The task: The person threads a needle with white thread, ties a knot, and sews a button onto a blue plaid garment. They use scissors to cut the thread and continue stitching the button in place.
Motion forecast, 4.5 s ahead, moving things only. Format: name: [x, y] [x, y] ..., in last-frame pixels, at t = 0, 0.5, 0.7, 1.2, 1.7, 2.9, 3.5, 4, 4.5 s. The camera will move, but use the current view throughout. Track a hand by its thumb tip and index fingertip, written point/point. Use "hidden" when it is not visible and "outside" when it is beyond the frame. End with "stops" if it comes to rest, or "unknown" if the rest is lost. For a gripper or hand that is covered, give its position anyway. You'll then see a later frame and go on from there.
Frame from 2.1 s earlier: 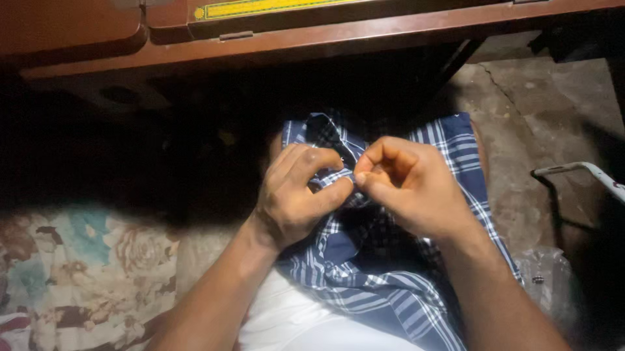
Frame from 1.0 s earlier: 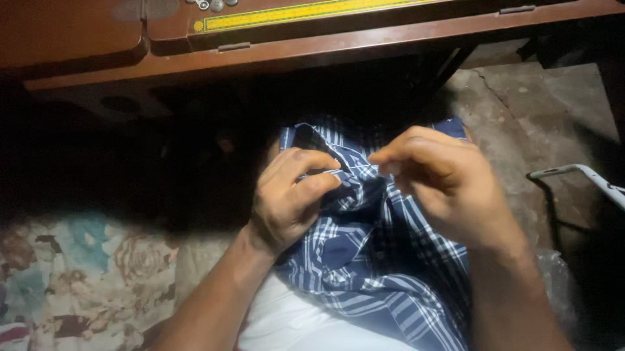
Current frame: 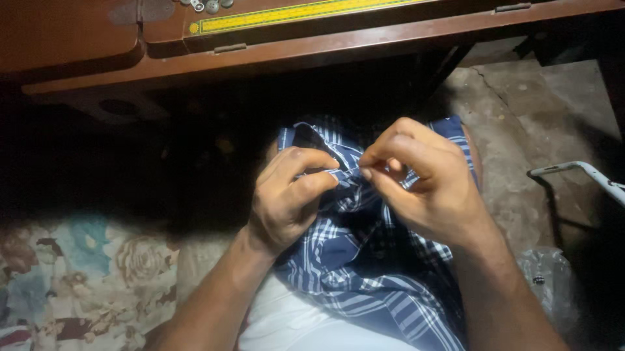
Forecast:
left hand: [330, 176]/[333, 176] [330, 178]/[335, 177] [331, 179]/[334, 177] [333, 190]/[338, 181] [340, 186]/[340, 174] [348, 168]/[341, 163] [356, 163]/[343, 159] [340, 156]/[335, 146] [350, 157]/[340, 138]
right hand: [362, 169]/[364, 164] [363, 173]/[365, 165] [365, 174]/[365, 164] [369, 182]/[364, 165] [371, 181]/[358, 161] [360, 181]/[354, 178] [363, 177]/[359, 170] [371, 169]/[359, 158] [367, 170]/[361, 163]

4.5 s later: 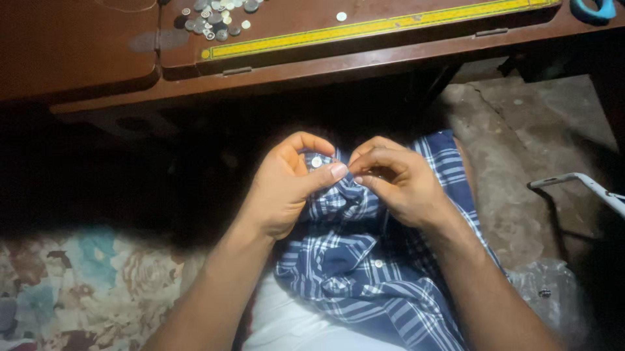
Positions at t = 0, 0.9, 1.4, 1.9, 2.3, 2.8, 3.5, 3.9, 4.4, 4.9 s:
blue plaid shirt: [367, 249] [364, 247] [363, 246] [362, 245] [361, 244] [359, 225] [350, 221] [347, 221] [350, 224] [354, 229]
small white button: [342, 17] [342, 17] [342, 17] [342, 17] [342, 17] [342, 17] [329, 42] [320, 59] [316, 82] [300, 89]
left hand: [342, 169]/[333, 152] [355, 150]/[339, 133] [357, 147]/[343, 133] [346, 140]/[337, 121] [343, 146]/[333, 119] [293, 24]/[289, 19] [346, 11]/[337, 3] [320, 70]/[311, 59] [320, 92]/[312, 69] [294, 97]/[297, 92]
right hand: [359, 181]/[353, 174] [366, 168]/[363, 162] [368, 158]/[366, 153] [362, 158]/[361, 151] [353, 158]/[353, 152] [346, 119]/[349, 113] [348, 129]/[351, 124] [345, 132]/[349, 124] [343, 134]/[347, 128] [339, 138]/[345, 135]

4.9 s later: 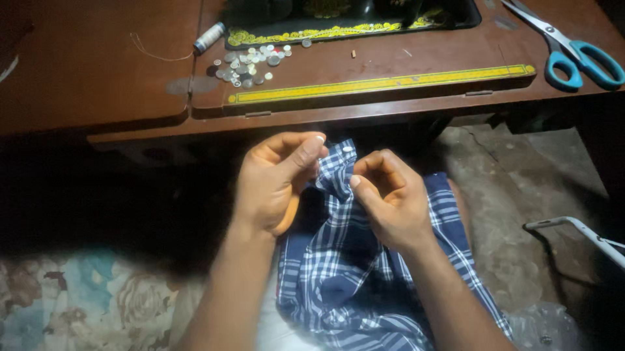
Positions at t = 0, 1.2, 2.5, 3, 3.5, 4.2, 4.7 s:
blue plaid shirt: [363, 265] [361, 267] [364, 266] [361, 269] [358, 264] [365, 277] [363, 283]
small white button: [320, 137] [316, 142] [321, 153] [341, 174] [347, 181] [339, 201] [324, 209]
left hand: [314, 144]/[317, 140] [309, 149]/[313, 143] [321, 158]/[300, 141] [341, 179]/[326, 134] [317, 177]/[320, 123] [324, 211]/[326, 192] [317, 220]/[318, 210]
right hand: [351, 181]/[357, 178] [347, 184]/[350, 184] [344, 186]/[347, 185] [348, 184]/[350, 179] [350, 186]/[353, 179] [341, 201]/[341, 198] [325, 209]/[327, 206]

